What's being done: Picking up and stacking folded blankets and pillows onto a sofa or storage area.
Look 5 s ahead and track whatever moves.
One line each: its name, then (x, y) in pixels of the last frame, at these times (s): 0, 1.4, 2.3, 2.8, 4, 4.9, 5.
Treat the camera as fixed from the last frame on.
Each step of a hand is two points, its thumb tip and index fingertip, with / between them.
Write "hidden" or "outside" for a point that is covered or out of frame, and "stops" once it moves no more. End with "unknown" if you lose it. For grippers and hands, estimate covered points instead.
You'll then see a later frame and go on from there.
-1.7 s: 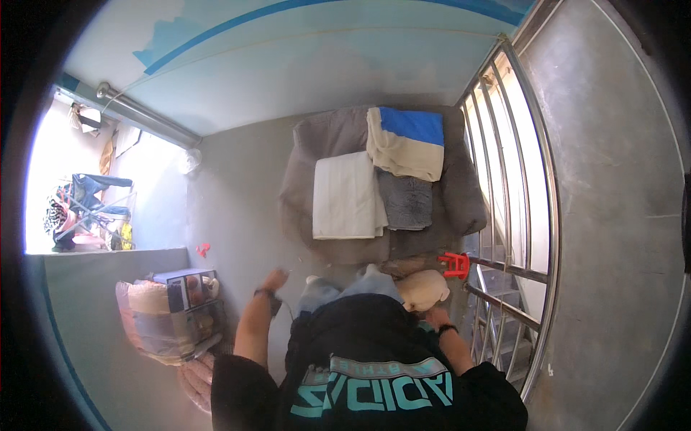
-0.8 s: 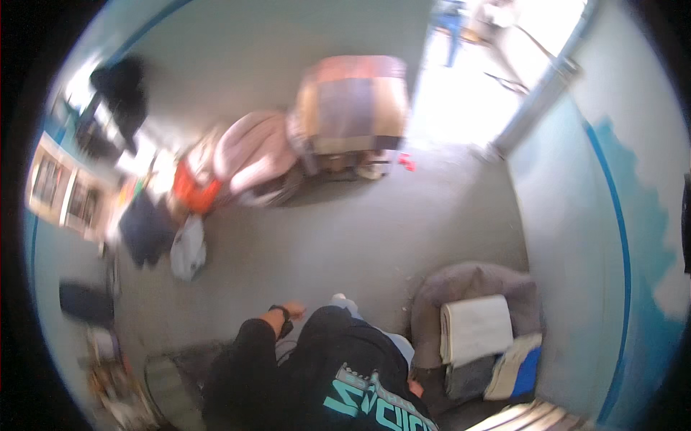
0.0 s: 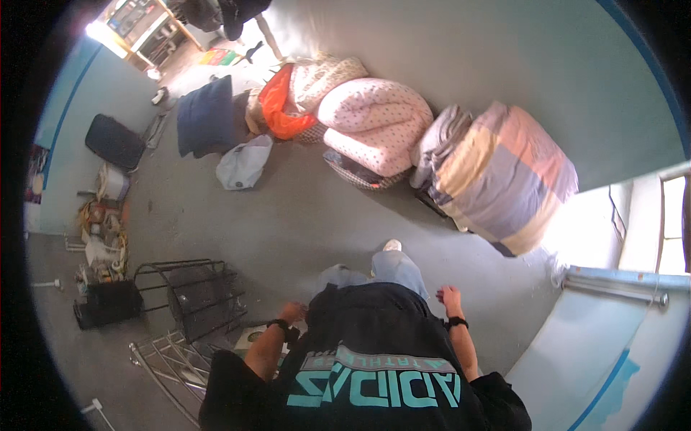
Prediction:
white folded blanket with small gray stars: (445, 144) (445, 144) (438, 101) (347, 84) (383, 136) (405, 296) (397, 298)
white star blanket with yellow lining: (437, 138) (437, 138) (408, 90) (329, 73) (372, 104) (446, 271) (438, 281)
white quilted blanket with large gray stars: (431, 133) (431, 133) (391, 76) (298, 73) (333, 105) (450, 225) (443, 230)
left hand: (302, 301)/(304, 302) (418, 142)/(416, 142) (387, 102)/(385, 105) (314, 96)/(316, 95) (346, 123)/(353, 136) (420, 258)/(411, 264) (414, 260)/(407, 265)
right hand: (442, 285)/(438, 287) (432, 163)/(450, 175) (414, 103)/(414, 99) (345, 99)/(345, 92) (330, 153)/(340, 134) (400, 330)/(394, 314) (393, 325)/(392, 312)

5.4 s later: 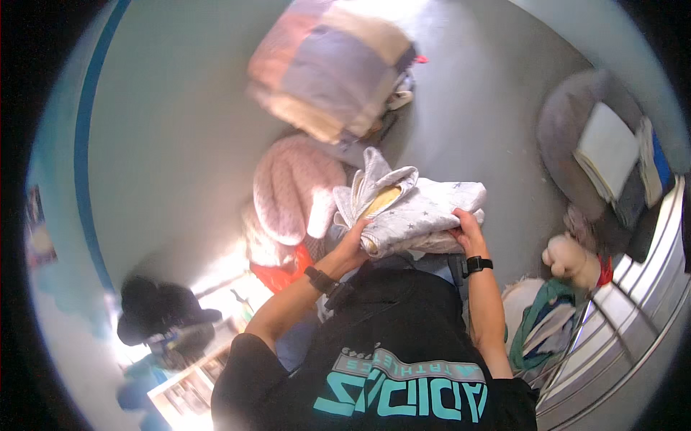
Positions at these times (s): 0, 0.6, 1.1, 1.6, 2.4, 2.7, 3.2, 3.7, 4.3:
white folded blanket with small gray stars: (423, 219) (408, 173) (426, 192) (497, 183) (577, 236) (602, 236) (629, 246) (665, 208) (667, 182)
white star blanket with yellow lining: (387, 196) (367, 188) (404, 179) (396, 186) stops
white quilted blanket with large gray stars: (351, 203) (336, 197) hidden hidden hidden hidden hidden hidden hidden
left hand: (372, 215)/(385, 214) (361, 205)/(360, 200) (409, 224)/(402, 211) (454, 212)/(456, 207) (596, 208)/(590, 209) (622, 204)/(616, 202) (653, 218)/(649, 216) unknown
right hand: (454, 205)/(449, 200) (431, 171)/(429, 168) (432, 181)/(432, 175) (522, 198)/(523, 189) (600, 269)/(598, 268) (623, 265)/(619, 266) (652, 271)/(648, 271) unknown

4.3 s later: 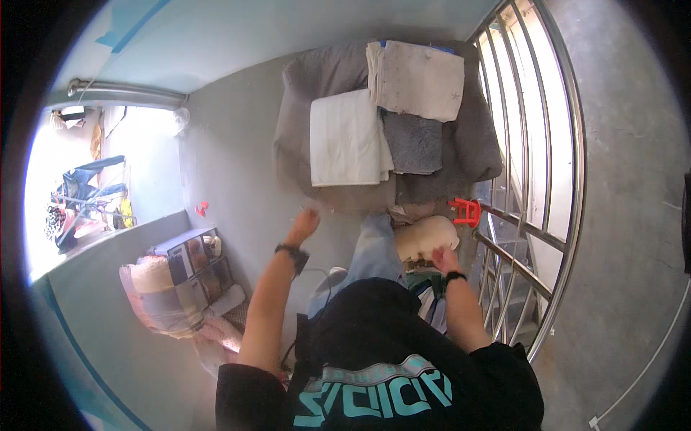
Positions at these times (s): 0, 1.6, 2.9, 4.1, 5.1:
white star blanket with yellow lining: (207, 368) (207, 368) (249, 366) (288, 274) (285, 122)
left hand: (323, 213)/(318, 213) (280, 359)/(284, 356) (248, 350)/(251, 343) (260, 315)/(260, 298) (213, 139)/(220, 137)
right hand: (444, 242)/(440, 245) (227, 312)/(213, 303) (275, 362)/(278, 353) (350, 294)/(347, 285) (342, 114)/(348, 114)

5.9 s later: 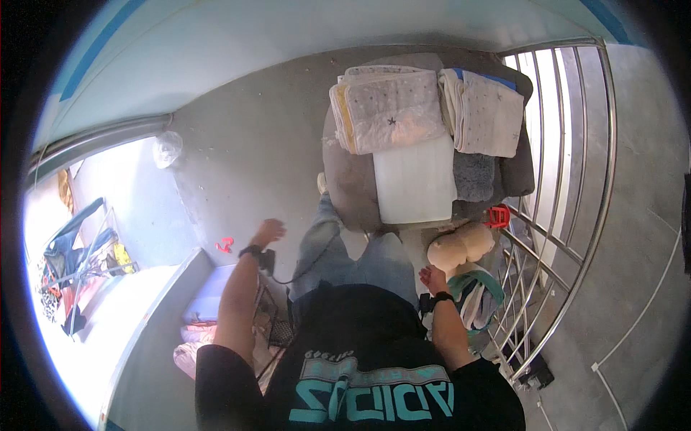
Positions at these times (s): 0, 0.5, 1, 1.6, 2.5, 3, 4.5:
left hand: (278, 220)/(283, 222) (247, 188)/(252, 185) (359, 363)/(357, 363) (425, 346)/(427, 339) (300, 395)/(300, 395) (295, 392)/(295, 394) (295, 404)/(297, 401)
right hand: (429, 262)/(425, 264) (441, 238)/(438, 238) (418, 229)/(419, 231) (342, 294)/(343, 290) (277, 360)/(270, 352) (284, 360)/(285, 357) (281, 396)/(275, 391)

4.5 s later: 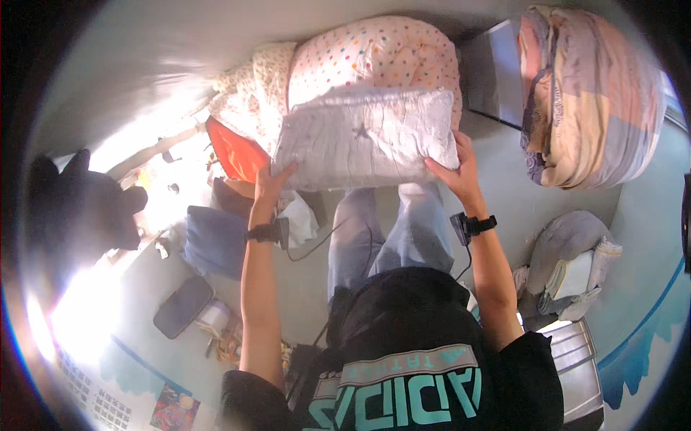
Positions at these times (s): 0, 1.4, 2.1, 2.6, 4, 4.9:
white quilted blanket with large gray stars: (365, 140) (499, 313) (532, 349) (513, 392) (616, 379) (507, 344)
left hand: (295, 162)/(285, 157) (450, 275)/(457, 264) (522, 319)/(523, 309) (578, 376)/(584, 368) unknown
right hand: (428, 158)/(438, 137) (474, 393)/(472, 405) (518, 401)/(539, 408) outside outside (494, 380)/(503, 373)

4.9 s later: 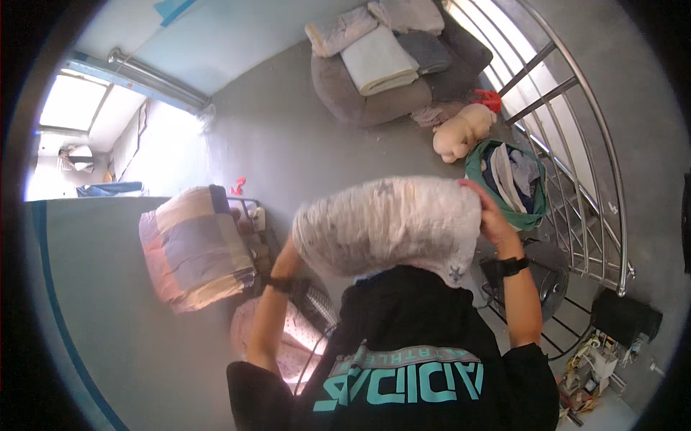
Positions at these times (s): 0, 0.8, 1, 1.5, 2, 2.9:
white quilted blanket with large gray stars: (389, 226) (405, 184) (400, 123) (380, 24) (399, 73) (443, 38)
left hand: (310, 226)/(319, 216) (331, 202)/(322, 198) (327, 119)/(321, 117) (333, 48)/(329, 29) (350, 96)/(347, 87) (401, 22)/(394, 16)
right hand: (468, 203)/(460, 181) (462, 191)/(465, 186) (452, 105)/(458, 104) (431, 40)/(439, 25) (445, 82)/(447, 70) (489, 53)/(494, 56)

